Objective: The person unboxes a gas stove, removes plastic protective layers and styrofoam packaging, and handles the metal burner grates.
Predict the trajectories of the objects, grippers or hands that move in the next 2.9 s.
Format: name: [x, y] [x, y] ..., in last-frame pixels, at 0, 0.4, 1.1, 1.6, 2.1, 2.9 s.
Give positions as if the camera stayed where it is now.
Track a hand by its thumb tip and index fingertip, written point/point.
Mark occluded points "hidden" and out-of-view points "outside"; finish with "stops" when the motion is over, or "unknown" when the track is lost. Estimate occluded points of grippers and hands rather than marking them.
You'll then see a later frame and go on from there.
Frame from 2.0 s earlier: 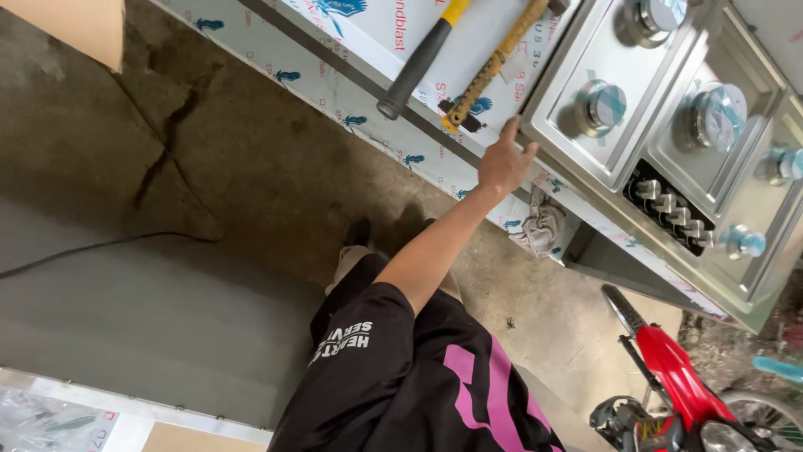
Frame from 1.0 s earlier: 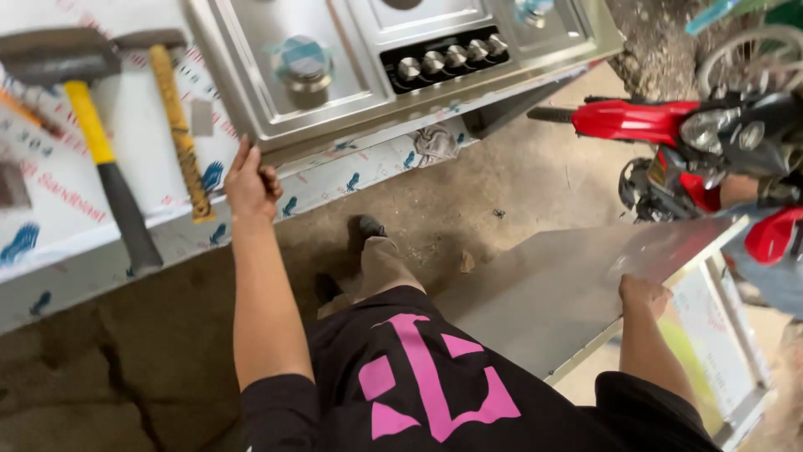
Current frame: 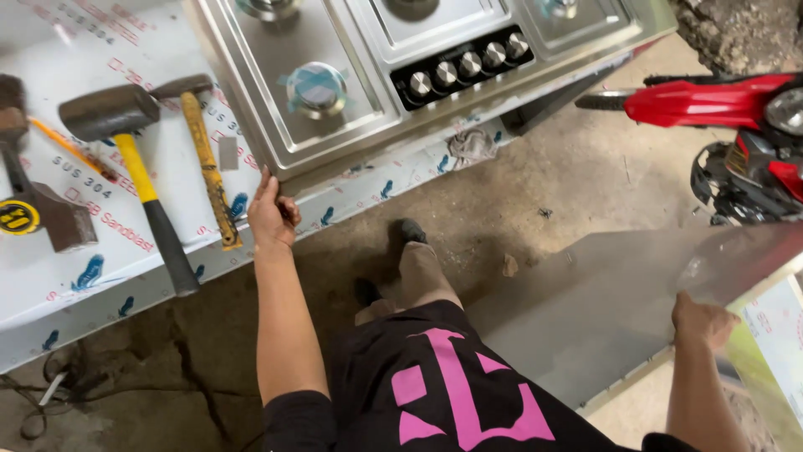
stainless steel five-burner gas stove: [414, 44] [414, 44] [414, 44] outside outside outside
left hand: [272, 180]/[268, 166] [275, 175]/[270, 162] [228, 83]/[206, 85] [217, 45]/[211, 73] [213, 51]/[200, 99] [231, 45]/[205, 79]
right hand: [682, 292]/[733, 320] [718, 261]/[781, 260] outside outside outside outside

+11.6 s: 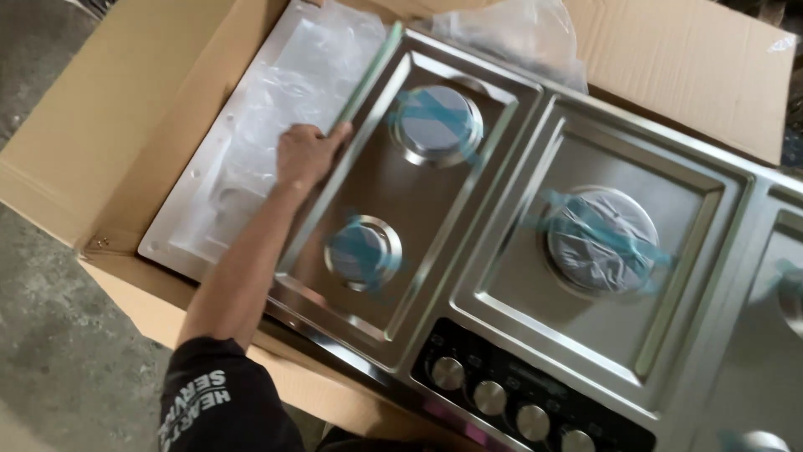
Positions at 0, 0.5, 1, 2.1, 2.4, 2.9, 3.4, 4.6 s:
stainless steel five-burner gas stove: [580, 266] [559, 265] [564, 282] outside outside outside outside [560, 312]
large cardboard box with flaps: [464, 213] [464, 213] [464, 213] [491, 259] [505, 280] [518, 287] [720, 444] [565, 253]
left hand: [352, 127]/[324, 149] [341, 122]/[305, 136] [380, 135]/[345, 138] outside outside outside outside outside

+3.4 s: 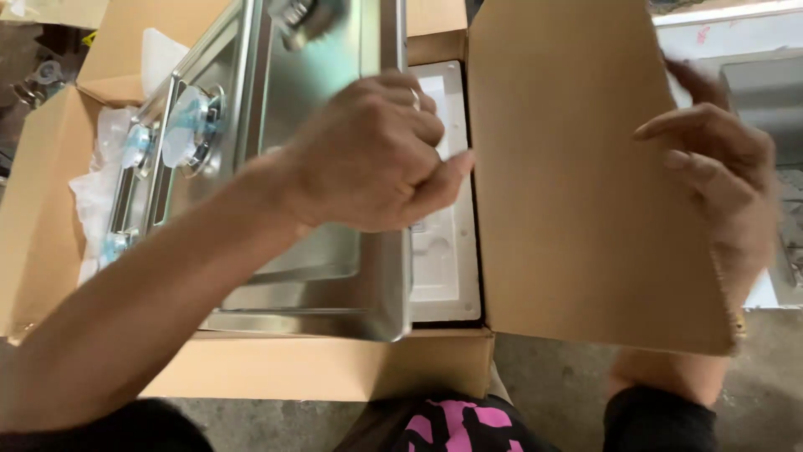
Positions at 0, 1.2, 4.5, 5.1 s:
stainless steel five-burner gas stove: [245, 169] [290, 211] [349, 169] [338, 169]
large cardboard box with flaps: [289, 213] [284, 170] stops
left hand: [466, 164]/[394, 193] [536, 263]/[518, 265] [192, 182]/[185, 200] [189, 185]/[180, 202]
right hand: [674, 163]/[652, 144] [498, 155]/[516, 174] [621, 105]/[620, 116] [578, 108]/[608, 135]

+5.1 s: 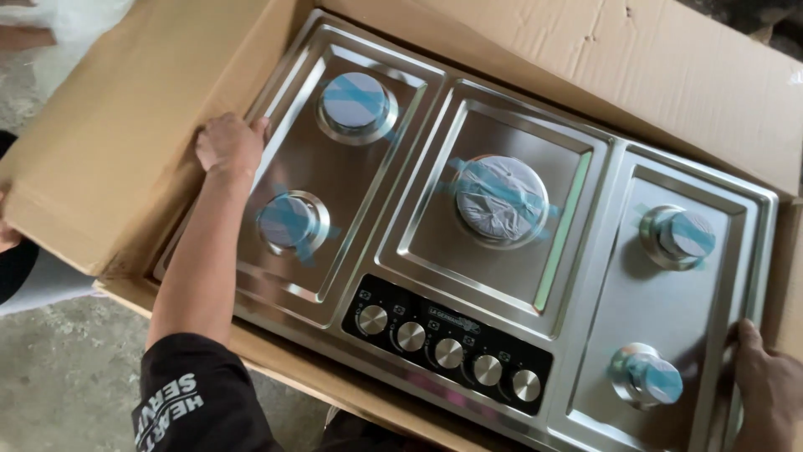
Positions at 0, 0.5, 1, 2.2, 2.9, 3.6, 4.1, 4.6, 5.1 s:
stainless steel five-burner gas stove: [487, 232] [486, 233] [486, 229] [489, 255] stops
large clear plastic bag: [63, 38] hidden hidden hidden [453, 216] [484, 268] [463, 276] [473, 257] [569, 246]
left hand: [264, 121]/[232, 131] [272, 125]/[244, 144] [270, 126]/[245, 147] unknown
right hand: [751, 330]/[750, 360] [738, 325]/[757, 366] [731, 320]/[748, 358] [643, 311]/[639, 310] [791, 397]/[769, 382] outside outside [731, 206]/[732, 210] outside

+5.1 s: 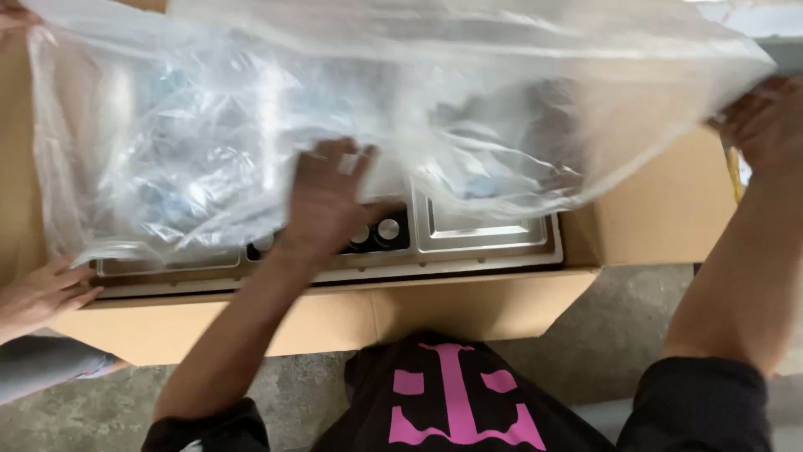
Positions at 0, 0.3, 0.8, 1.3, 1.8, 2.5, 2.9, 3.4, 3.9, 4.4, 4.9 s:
large clear plastic bag: [364, 113] [317, 99] [314, 98] [336, 109] [334, 111] [354, 127] [354, 127] [368, 146] [375, 152] [433, 125] [495, 117]
left hand: [396, 209]/[367, 145] [350, 155]/[348, 147] [290, 169]/[292, 160] [244, 152]/[247, 153] [277, 172]/[269, 187] [247, 211]/[247, 233] [230, 223]/[233, 236] [333, 276]/[322, 270] [412, 268]/[378, 205] [614, 206]/[560, 191] [503, 193]/[503, 214]
right hand: outside/[763, 73] [520, 204]/[512, 202] [561, 118]/[564, 106] [636, 132]/[633, 122] [414, 131]/[419, 143] [691, 98]/[686, 92] [770, 52]/[731, 44] [735, 61]/[660, 52] [661, 75]/[646, 82] [634, 144]/[608, 114] [556, 120]/[562, 47]

